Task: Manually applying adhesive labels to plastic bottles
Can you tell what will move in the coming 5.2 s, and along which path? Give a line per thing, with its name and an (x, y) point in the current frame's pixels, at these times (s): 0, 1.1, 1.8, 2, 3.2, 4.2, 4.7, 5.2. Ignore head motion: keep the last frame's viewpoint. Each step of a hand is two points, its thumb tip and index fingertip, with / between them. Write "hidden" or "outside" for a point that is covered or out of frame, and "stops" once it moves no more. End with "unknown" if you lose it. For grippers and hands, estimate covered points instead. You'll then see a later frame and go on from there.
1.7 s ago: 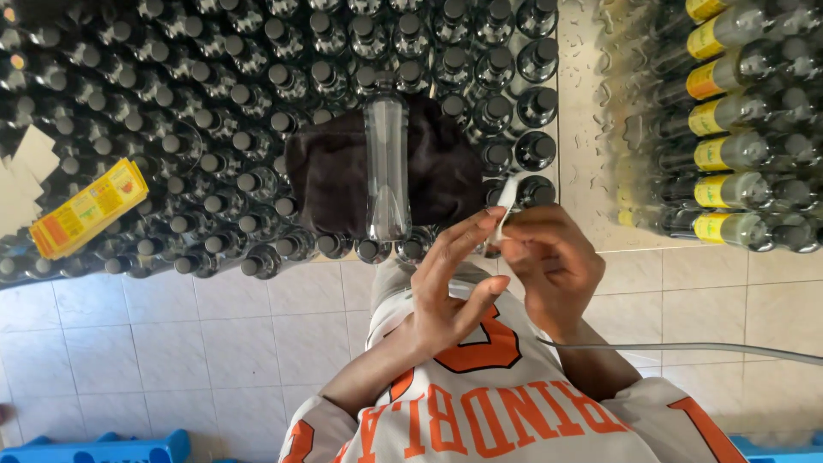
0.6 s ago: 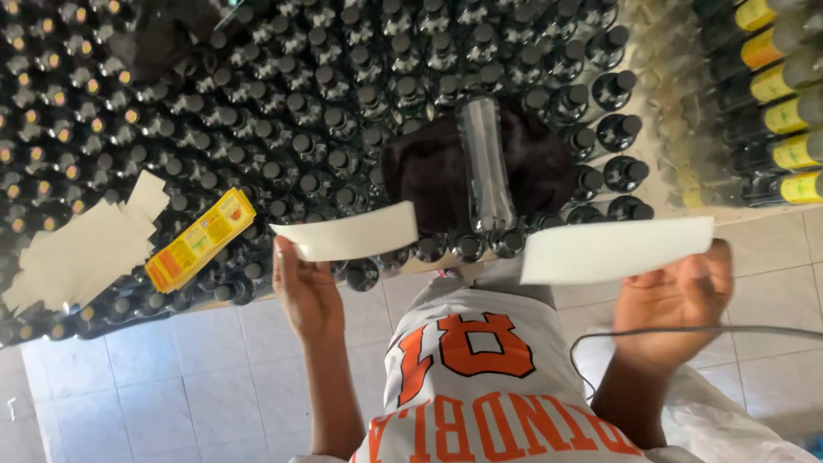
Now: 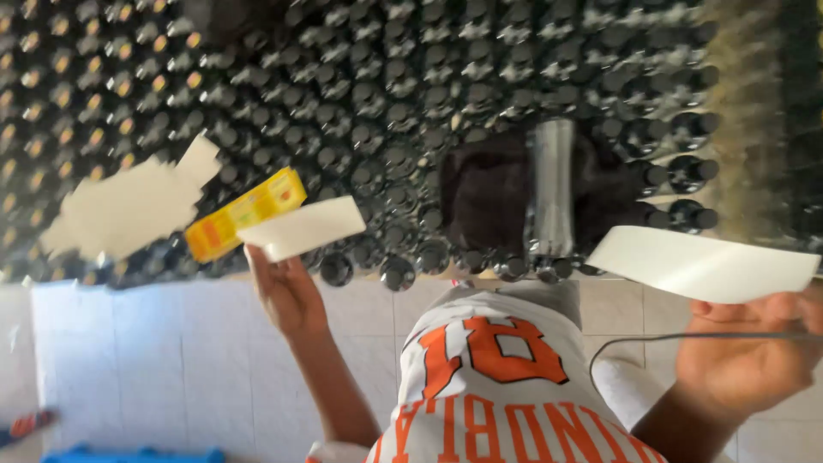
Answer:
yellow adhesive label: (705, 265) (690, 206) (543, 195) (533, 225) (560, 193) (558, 162) stops
left hand: (247, 253)/(246, 224) (264, 189)/(259, 172) (517, 199)/(522, 182) (513, 233)/(506, 214) (536, 183)/(520, 163) (540, 155)/(526, 141) stops
right hand: (782, 306)/(751, 315) (742, 228)/(744, 218) (669, 255)/(668, 224) (585, 298)/(600, 253) (581, 185)/(573, 169) (574, 152)/(578, 155) (573, 161)/(583, 166) (573, 162)/(584, 167)

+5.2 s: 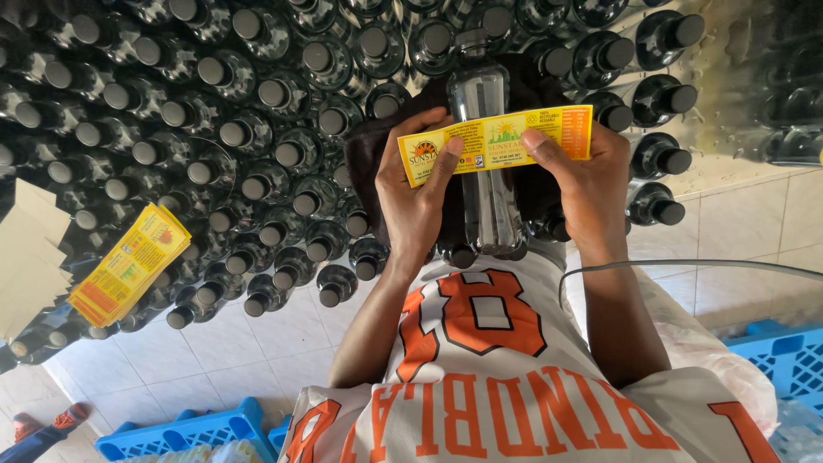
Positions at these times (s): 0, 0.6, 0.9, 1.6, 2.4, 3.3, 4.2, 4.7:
clear plastic bottle with black cap: (485, 144) (485, 144) (485, 144) (485, 144) (507, 173) (521, 192) (457, 205) (451, 202)
yellow adhesive label: (495, 143) (494, 142) (493, 142) (488, 131) (498, 221) (516, 251) (489, 258) (489, 254)
left hand: (465, 141)/(444, 116) (466, 143)/(458, 128) (466, 142)/(454, 123) (463, 133)/(450, 125) (451, 274)/(438, 214) (473, 349)/(448, 330) (424, 295)/(400, 207) (446, 274)/(416, 191)
right hand: (517, 133)/(532, 131) (514, 133)/(528, 132) (513, 133)/(527, 131) (509, 133)/(523, 128) (465, 248)/(484, 168) (470, 245)/(500, 202) (457, 233)/(502, 189) (431, 267)/(481, 194)

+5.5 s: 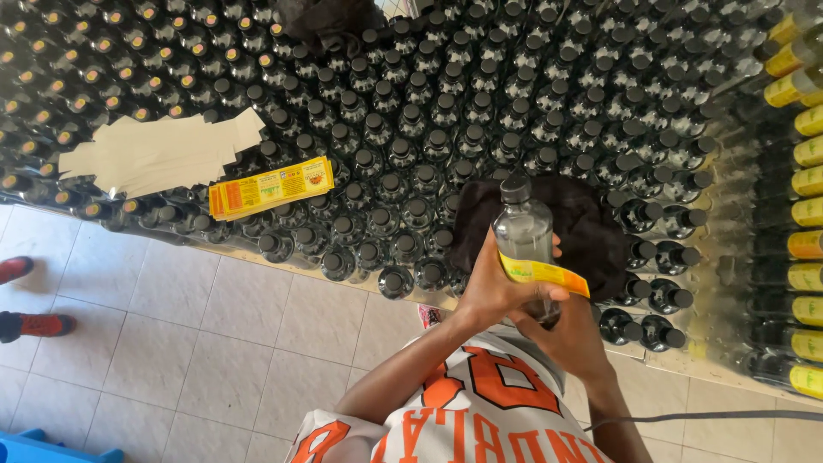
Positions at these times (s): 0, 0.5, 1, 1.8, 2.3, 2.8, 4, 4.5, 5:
clear plastic bottle with black cap: (526, 248) (516, 246) (508, 241) (500, 235) (500, 237) (498, 223) (546, 245) (587, 272) (779, 311)
yellow adhesive label: (540, 273) (528, 264) (518, 257) (505, 242) (510, 241) (507, 228) (522, 264) (576, 272) (756, 306)
left hand: (561, 297)/(533, 226) (555, 279)/(520, 230) (554, 276)/(522, 223) (549, 250)/(512, 215) (517, 225)/(508, 198) (553, 236)/(512, 198) (548, 293)/(522, 227) (563, 281)/(575, 240) (605, 316)/(602, 246)
right hand: (507, 318)/(526, 296) (501, 299)/(536, 267) (498, 291)/(539, 266) (511, 270)/(547, 245) (518, 266)/(548, 248) (532, 249)/(556, 244) unknown

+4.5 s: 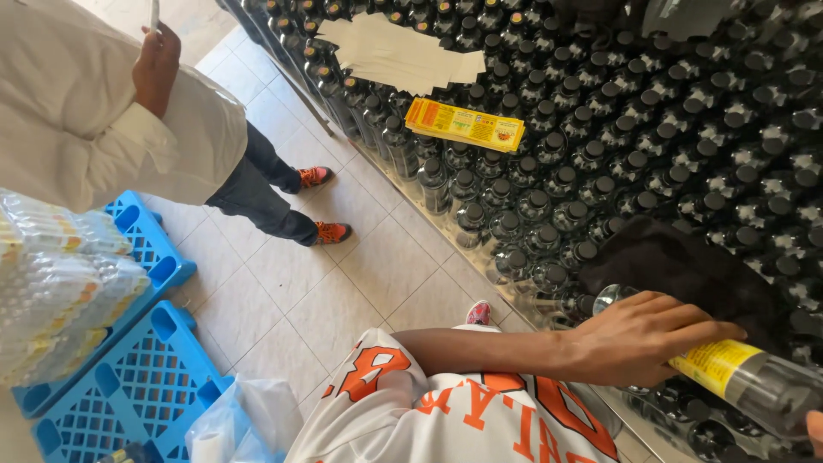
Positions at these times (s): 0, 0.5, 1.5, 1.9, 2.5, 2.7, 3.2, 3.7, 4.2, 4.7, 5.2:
clear plastic bottle with black cap: (727, 368) outside outside outside hidden hidden hidden hidden hidden hidden hidden
yellow adhesive label: (711, 361) outside outside outside hidden hidden hidden hidden hidden hidden hidden
clear plastic bottle with black cap: hidden hidden hidden hidden outside outside outside (718, 331) (702, 317) (694, 323) (704, 316)
left hand: (686, 362)/(735, 330) (731, 415)/(777, 349) (666, 331)/(681, 272) (672, 329)/(682, 272) (675, 331)/(685, 273) (674, 327)/(688, 268) (648, 299)/(661, 252) (606, 303)/(621, 274) (647, 337)/(669, 314) (651, 326)/(674, 313) (486, 164)/(492, 132)

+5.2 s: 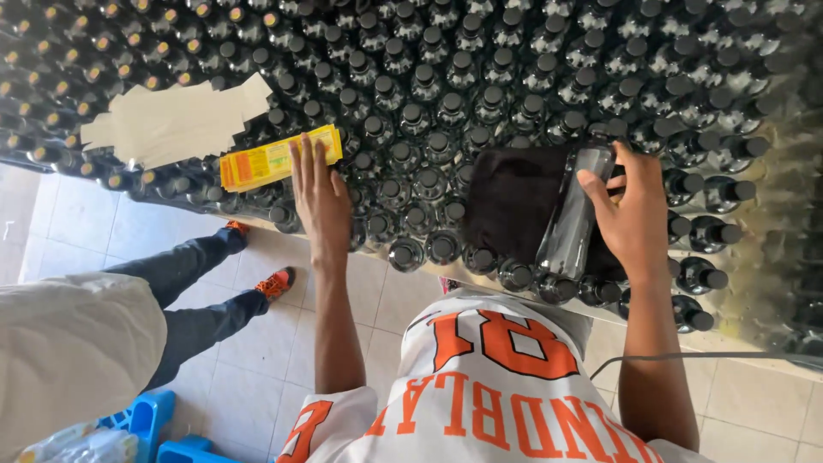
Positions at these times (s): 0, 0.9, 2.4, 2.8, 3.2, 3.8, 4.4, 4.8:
yellow adhesive label: (280, 158) (604, 258) (563, 250) (566, 268) (613, 246) (603, 254) (619, 235) (742, 253)
white label backing strip: hidden (613, 266) (595, 251) (592, 267) (634, 242) (614, 244) (371, 148) (154, 123)
left hand: (333, 172)/(317, 141) (570, 275)/(560, 253) (531, 219)/(527, 194) (573, 254)/(559, 202) (566, 254)/(561, 253) (567, 247)/(597, 240) (303, 146)/(317, 127) (104, 135)/(100, 126)
right hand: (586, 176)/(614, 145) (556, 273)/(591, 258) (635, 291)/(631, 288) (623, 286)/(630, 260) (677, 274)/(668, 272) (570, 264)/(565, 253) (684, 272)/(695, 276) (797, 280)/(741, 304)

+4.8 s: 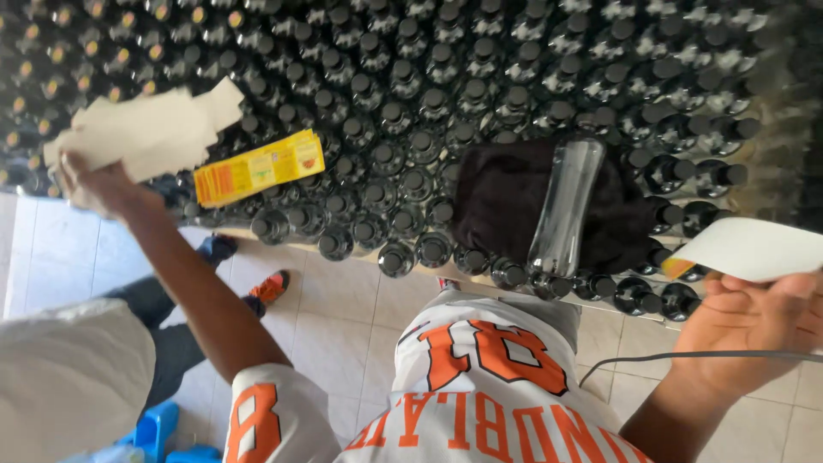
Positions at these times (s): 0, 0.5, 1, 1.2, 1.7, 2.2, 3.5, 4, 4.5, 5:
yellow adhesive label: (746, 250) (706, 255) (624, 256) (577, 239) (582, 256) (586, 224) (588, 193) stops
white label backing strip: (122, 139) (142, 146) hidden hidden hidden hidden hidden hidden hidden hidden
left hand: (70, 155)/(65, 145) (272, 164)/(299, 148) (594, 293)/(593, 254) (550, 248)/(539, 231) (538, 241)/(538, 223) (551, 214)/(538, 216) (553, 181)/(542, 184) (551, 181)/(540, 184) (553, 178)/(541, 182) (550, 180)/(537, 187)
right hand: (801, 271)/(744, 297) (760, 285)/(752, 286) (613, 307)/(606, 276) (582, 308)/(575, 285) (599, 283)/(592, 274) (606, 225)/(608, 234) (607, 188)/(611, 194) stops

